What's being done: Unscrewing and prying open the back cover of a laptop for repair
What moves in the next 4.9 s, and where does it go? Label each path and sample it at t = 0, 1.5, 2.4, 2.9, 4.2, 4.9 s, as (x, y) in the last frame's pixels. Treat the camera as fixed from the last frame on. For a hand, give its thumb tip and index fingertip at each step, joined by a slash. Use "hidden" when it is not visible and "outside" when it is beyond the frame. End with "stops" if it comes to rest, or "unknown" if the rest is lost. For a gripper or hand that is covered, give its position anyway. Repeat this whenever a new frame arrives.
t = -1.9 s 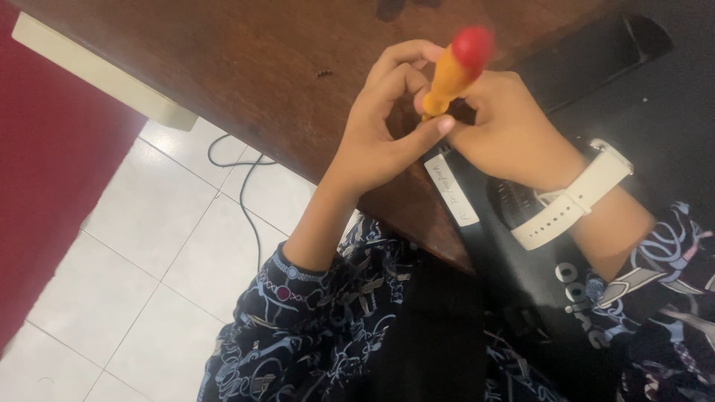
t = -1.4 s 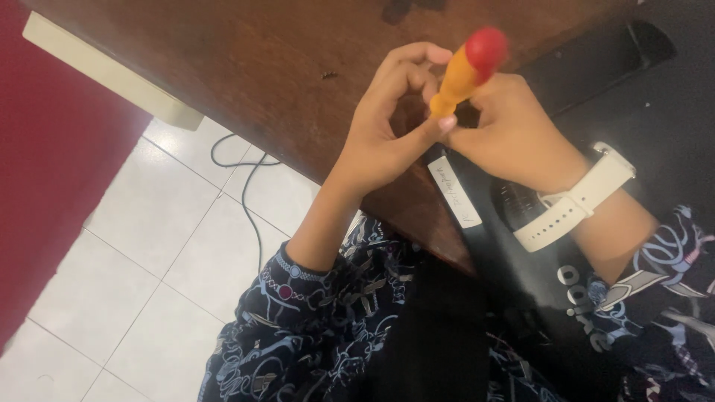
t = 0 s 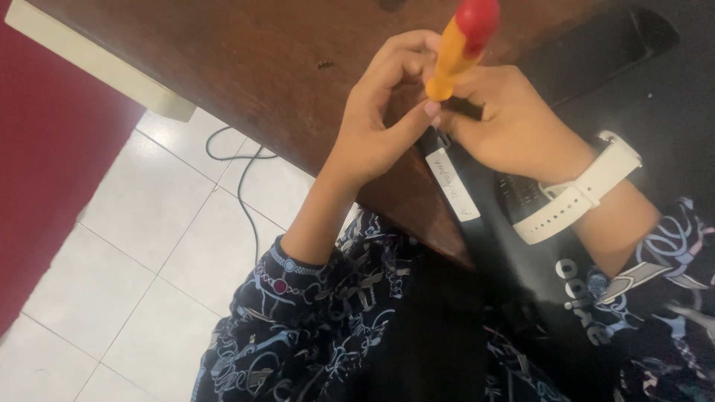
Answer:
yellow screwdriver with red cap: (455, 56) (478, 62) (461, 77) (466, 68) (513, 5) (472, 160)
small black screw: hidden hidden hidden hidden (448, 99) (391, 63)
left hand: (438, 99)/(434, 92) (435, 97)/(435, 78) (451, 115)/(442, 86) (449, 108)/(465, 65) (459, 127)/(446, 93) (396, 66)/(385, 62)
right hand: (426, 109)/(427, 113) (424, 104)/(428, 103) (427, 112)/(450, 122) (440, 114)/(440, 112) (481, 49)/(470, 52) (452, 82)/(454, 110)

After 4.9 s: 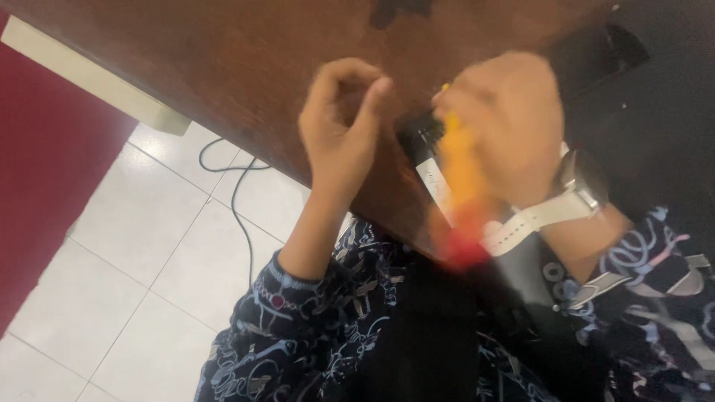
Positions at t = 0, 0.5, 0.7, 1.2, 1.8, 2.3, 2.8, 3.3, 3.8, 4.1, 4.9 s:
yellow screwdriver with red cap: (459, 168) (342, 279) (342, 287) (345, 266) (533, 89) (558, 89) (485, 177) (497, 139) (501, 155) (520, 134) (531, 120)
black Axioo laptop: (603, 195) (603, 195) (603, 195) (603, 195) (603, 195) (642, 244) (634, 286) (639, 273) stops
small black screw: (380, 77) (315, 110) (315, 97) (310, 89) hidden hidden hidden hidden hidden hidden hidden
left hand: (384, 80)/(374, 76) (317, 116)/(310, 110) (314, 107)/(309, 98) (299, 105)/(303, 83) (438, 106)/(451, 91) (525, 149)/(527, 89) (466, 267)/(448, 205) (465, 253)/(459, 196) (534, 161)/(554, 149) (542, 148)/(564, 122) (554, 143)/(560, 98)
right hand: (438, 94)/(441, 120) (370, 248)/(361, 228) (363, 258)/(363, 240) (367, 239)/(373, 227) (649, 52)/(624, 69) (646, 63)/(644, 44) (565, 120)/(547, 119) (522, 135)/(491, 130) (505, 155)/(516, 154) (513, 146)/(530, 163) (512, 146)/(532, 157)

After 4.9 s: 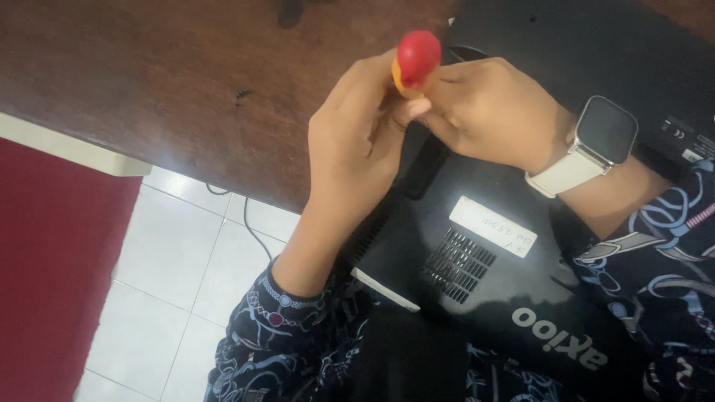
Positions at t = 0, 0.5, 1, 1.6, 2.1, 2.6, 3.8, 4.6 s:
yellow screwdriver with red cap: (412, 74) (415, 73) (420, 55) (421, 79) (446, 87) (405, 78) (408, 141) (383, 141)
left hand: (417, 93)/(408, 47) (616, 169)/(630, 150) (425, 71)/outside (465, 102)/(419, 20) (447, 86)/(463, 52) (448, 97)/(419, 55) (485, 138)/(449, 105) (456, 152)/(425, 103)
right hand: (419, 103)/(442, 109) (405, 114)/(415, 103) (405, 112)/(414, 112) (419, 117)/(414, 124) (436, 115)/(411, 103) (408, 112)/(411, 97) (438, 110)/(438, 122) (422, 102)/(437, 110)

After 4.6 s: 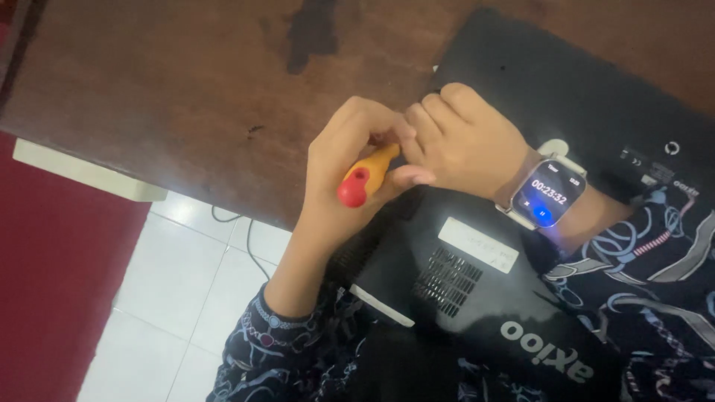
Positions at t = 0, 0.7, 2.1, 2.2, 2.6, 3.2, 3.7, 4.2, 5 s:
yellow screwdriver with red cap: (374, 169) (408, 124) (397, 131) (404, 135) (417, 120) (420, 113) (419, 119) (395, 133) (413, 140)
left hand: (430, 176)/(407, 137) (414, 142)/(423, 98) (441, 141)/(406, 113) (442, 148)/(413, 118) (421, 138)/(413, 84) (413, 138)/(408, 86) (423, 153)/(406, 101) (429, 143)/(414, 118) (438, 149)/(413, 126)
right hand: (407, 135)/(421, 142) (396, 145)/(412, 140) (414, 147)/(401, 150) (416, 147)/(413, 154) (413, 146)/(390, 150) (410, 135)/(413, 140) (404, 146)/(404, 139) (410, 141)/(411, 143) (408, 150)/(411, 143)

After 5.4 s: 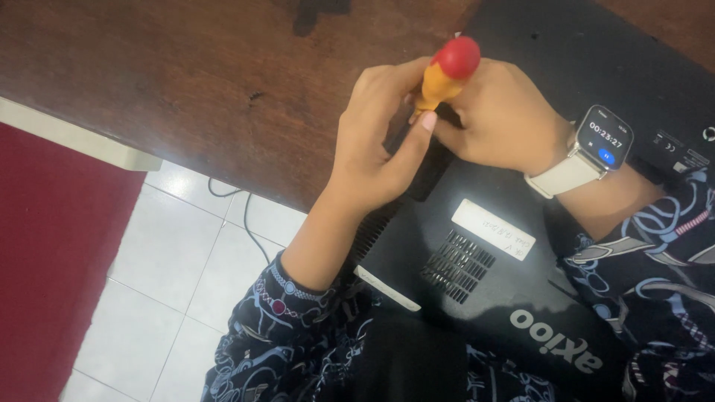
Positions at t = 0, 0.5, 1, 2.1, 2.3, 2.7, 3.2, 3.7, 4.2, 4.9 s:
yellow screwdriver with red cap: (442, 79) (445, 81) (450, 97) (437, 85) (443, 73) (429, 94) (438, 81) (447, 80) (469, 37) (492, 7)
small black screw: hidden hidden hidden hidden hidden hidden hidden hidden (411, 116) (425, 110)
left hand: (427, 116)/(432, 68) (439, 108)/(424, 85) (444, 113)/(434, 93) (449, 113)/(417, 89) (447, 116)/(429, 73) (454, 118)/(419, 83) (453, 117)/(422, 78) (450, 116)/(429, 63) (379, 85)/(390, 63) (432, 122)/(422, 109)
right hand: (434, 118)/(423, 106) (425, 116)/(420, 105) (420, 127)/(419, 114) (439, 120)/(452, 120) (427, 117)/(432, 121) (434, 114)/(430, 119) (432, 115)/(442, 117) (424, 117)/(430, 113) (420, 100)/(419, 101) (444, 64)/(440, 77)

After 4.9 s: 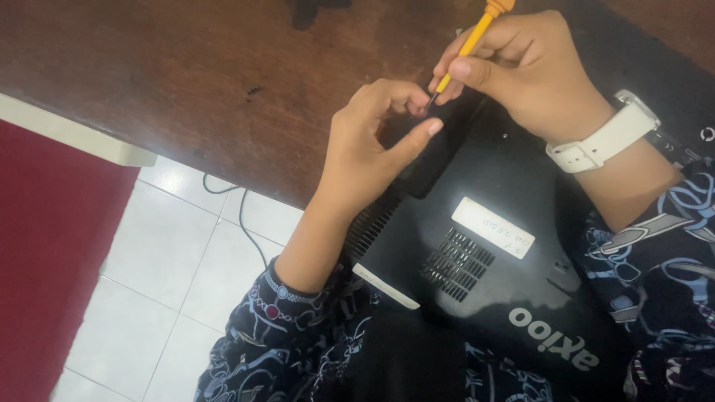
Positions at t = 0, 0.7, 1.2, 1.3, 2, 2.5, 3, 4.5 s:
yellow screwdriver with red cap: (495, 9) outside outside outside (464, 218) (613, 360) outside (383, 90)
black Axioo laptop: (580, 205) (580, 205) (580, 205) (580, 205) (580, 205) (624, 251) (598, 178) (607, 150)
small black screw: (426, 111) (247, 95) (249, 93) (250, 94) hidden hidden hidden hidden
left hand: (433, 123)/(424, 109) (234, 104)/(240, 94) (236, 106)/(235, 77) (237, 107)/(232, 76) (394, 198)/(406, 172) (402, 230)/(411, 200) (439, 283)/(448, 230) (328, 172)/(341, 158)
right hand: (446, 65)/(441, 78) (462, 63)/(455, 76) (466, 68)/(458, 79) (464, 69)/(454, 80) (509, 165)/(493, 149) (607, 352)/(621, 317) outside (366, 134)/(377, 134)

